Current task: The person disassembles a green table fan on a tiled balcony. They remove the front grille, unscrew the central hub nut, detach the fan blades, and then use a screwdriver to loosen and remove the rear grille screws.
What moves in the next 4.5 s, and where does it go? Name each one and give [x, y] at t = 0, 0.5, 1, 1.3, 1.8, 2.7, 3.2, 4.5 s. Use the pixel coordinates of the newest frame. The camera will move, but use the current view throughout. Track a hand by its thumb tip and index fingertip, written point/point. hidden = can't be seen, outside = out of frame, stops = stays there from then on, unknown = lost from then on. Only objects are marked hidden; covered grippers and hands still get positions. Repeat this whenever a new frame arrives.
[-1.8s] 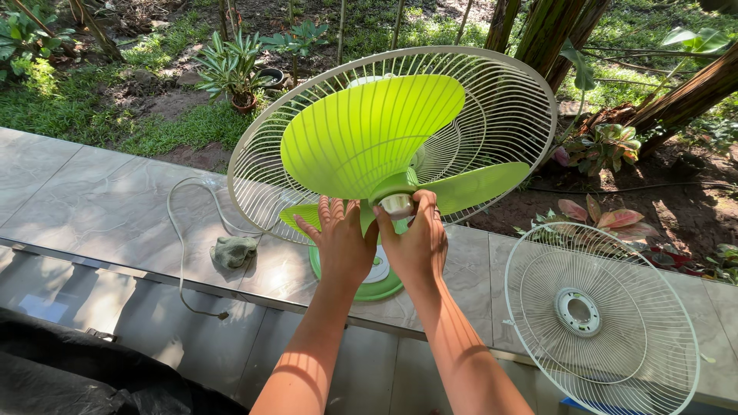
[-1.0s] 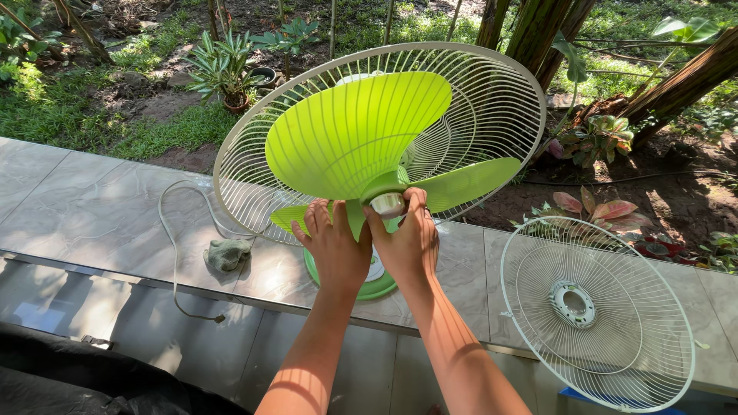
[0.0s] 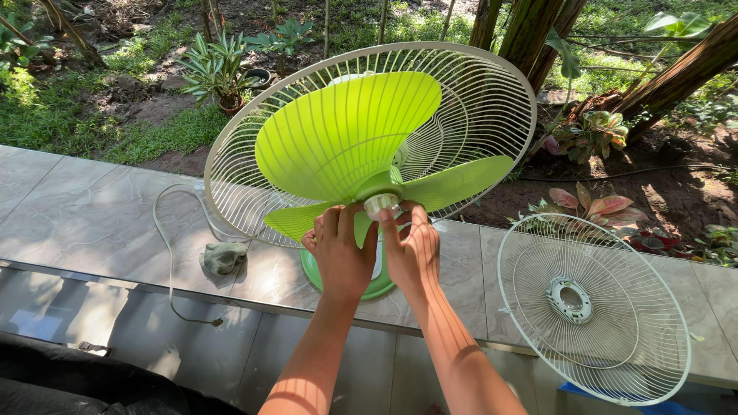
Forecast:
right hand: [381, 211]/[396, 206] [390, 201]/[388, 221] [384, 202]/[388, 214] [385, 205]/[393, 206] [388, 203]/[385, 223] [396, 205]/[400, 211] [390, 207]/[386, 215] [396, 241]/[393, 213]

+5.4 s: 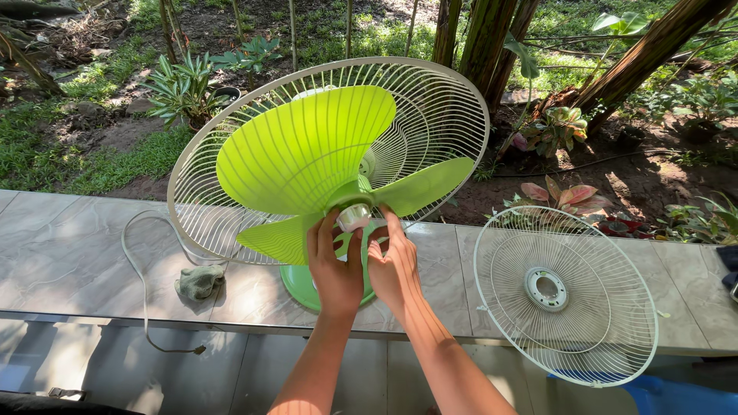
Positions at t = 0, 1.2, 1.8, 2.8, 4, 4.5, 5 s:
white hub nut: [354, 217] [442, 249] [550, 300] [585, 328] hidden hidden hidden
green three-blade fan propeller: [349, 201] [334, 218] [334, 218] [334, 218] [334, 218] [348, 216] [351, 214]
left hand: [359, 231]/[338, 210] [437, 270]/[429, 239] [549, 315]/[542, 290] [583, 348]/[567, 319] [356, 254]/[332, 242] [341, 230]/[316, 221] [317, 222]/[318, 214]
right hand: [375, 244]/[376, 221] [454, 253]/[447, 238] [559, 305]/[551, 298] [592, 339]/[600, 331] [397, 260]/[401, 236] [383, 242]/[373, 227] [379, 239]/[372, 218]

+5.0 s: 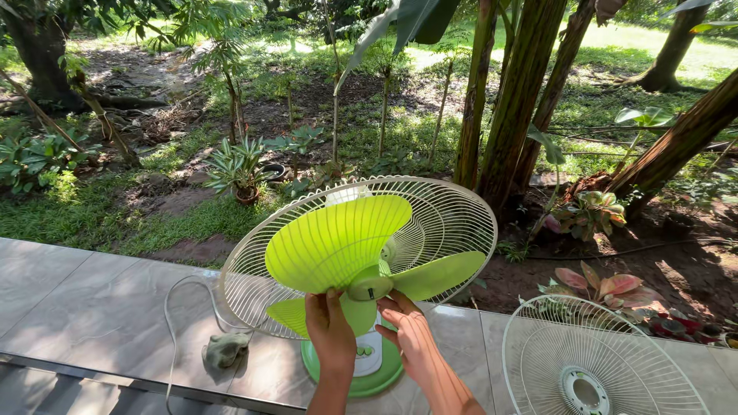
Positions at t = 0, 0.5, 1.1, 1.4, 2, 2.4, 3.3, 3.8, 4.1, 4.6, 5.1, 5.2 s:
green three-blade fan propeller: [367, 286] [368, 284] [369, 287] [370, 288] [373, 287] [374, 288] [377, 291] [378, 287] [380, 291] [375, 283] stops
left hand: [331, 292]/[333, 284] [325, 301]/[327, 286] [333, 317]/[338, 307] [334, 318]/[342, 307] [328, 310]/[334, 302] [329, 305]/[343, 292] [333, 299]/[347, 286] [338, 299]/[346, 289] [326, 327]/[321, 331] [331, 311]/[316, 299] [352, 245]/[355, 232] [353, 243]/[356, 229]
right hand: [390, 312]/[385, 290] [387, 312]/[388, 282] [377, 312]/[391, 278] [362, 310]/[394, 275] [382, 300]/[382, 276] [386, 298]/[383, 270] [390, 299]/[383, 274] [385, 297]/[387, 270] [371, 318]/[390, 285] [346, 317]/[380, 279] [334, 313]/[362, 265] [330, 312]/[362, 264]

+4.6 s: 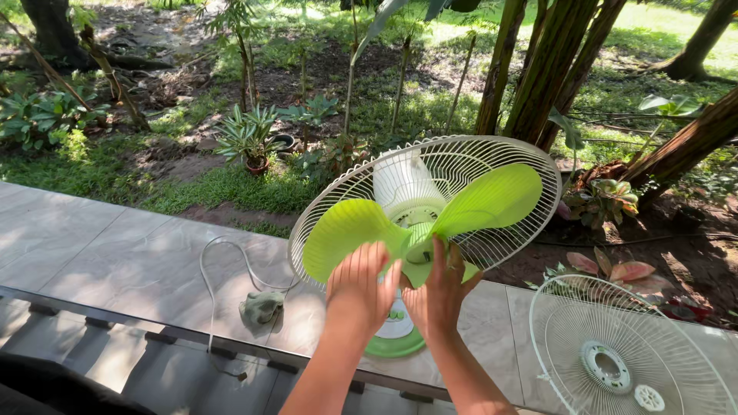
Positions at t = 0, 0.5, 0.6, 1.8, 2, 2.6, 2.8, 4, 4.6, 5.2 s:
green three-blade fan propeller: [420, 246] [422, 249] [421, 250] [418, 251] [421, 246] [437, 240] [439, 239] [446, 276] [472, 296] [552, 316]
left hand: [396, 265]/[381, 253] [413, 204]/[418, 191] [413, 202]/[418, 188] [437, 194]/[432, 191] [436, 192]/[431, 186] [449, 184]/[468, 171] [447, 187]/[468, 173] [459, 189]/[468, 167] [463, 193]/[461, 179] [525, 274]/[540, 248]
right hand: [398, 274]/[436, 239] [388, 269]/[420, 225] [384, 268]/[420, 224] [391, 254]/[425, 227] [402, 245]/[431, 223] [407, 246]/[428, 220] [408, 245]/[427, 220] [427, 294]/[439, 253] [448, 320]/[466, 268] [537, 337]/[545, 315]

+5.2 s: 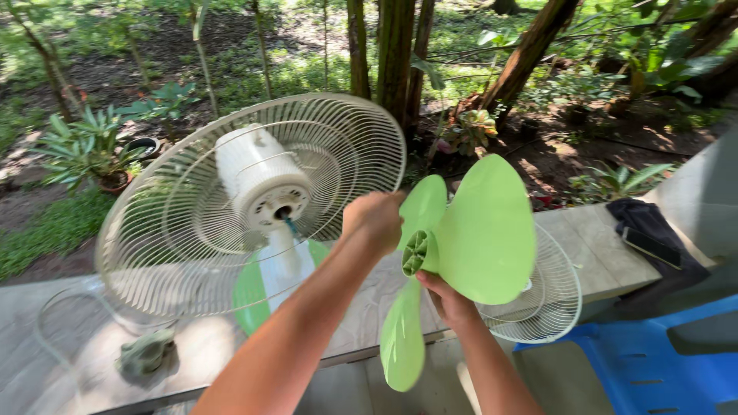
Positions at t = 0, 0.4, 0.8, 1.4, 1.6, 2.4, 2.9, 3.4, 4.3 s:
green three-blade fan propeller: [420, 252] [474, 253] [522, 248] [568, 243] [553, 220] [499, 244] [492, 256] stops
left hand: [394, 222]/[402, 195] [449, 255]/[451, 232] [490, 259]/[491, 240] [512, 244]/[509, 234] [500, 247]/[496, 238] [463, 267]/[458, 261] [457, 278]/[454, 270] [435, 296]/[429, 285] [295, 363]/[286, 351]
right hand: [419, 274]/[423, 252] [482, 274]/[472, 256] [524, 267]/[515, 249] [557, 237]/[561, 228] [538, 233]/[553, 213] [479, 266]/[488, 239] [478, 275]/[489, 249] [437, 289]/[440, 252] [317, 350]/[307, 309]

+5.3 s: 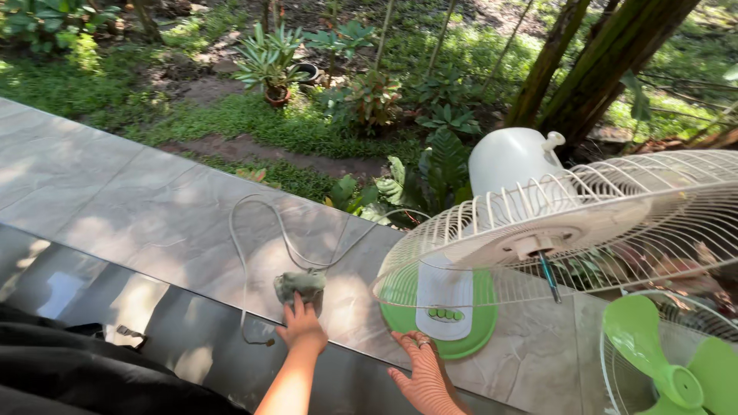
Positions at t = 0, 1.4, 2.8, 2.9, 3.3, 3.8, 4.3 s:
green and white table fan with rear grille: [533, 236] [533, 236] [507, 227] stops
grey-green cloth rag: [300, 288] [621, 386] [685, 179] [652, 167] [629, 182] [570, 295] [518, 302]
left hand: [321, 330]/[310, 301] [562, 378]/[575, 365] [416, 212]/[397, 204] [407, 213]/[397, 209] [403, 214]/[399, 213] [404, 218]/[400, 219] [406, 220]/[397, 219]
right hand: [392, 373]/[394, 330] [612, 350]/[588, 306] [660, 199]/[681, 186] [627, 192]/[650, 164] [616, 210]/[622, 186] [591, 257]/[576, 252] [532, 235]/[504, 235]

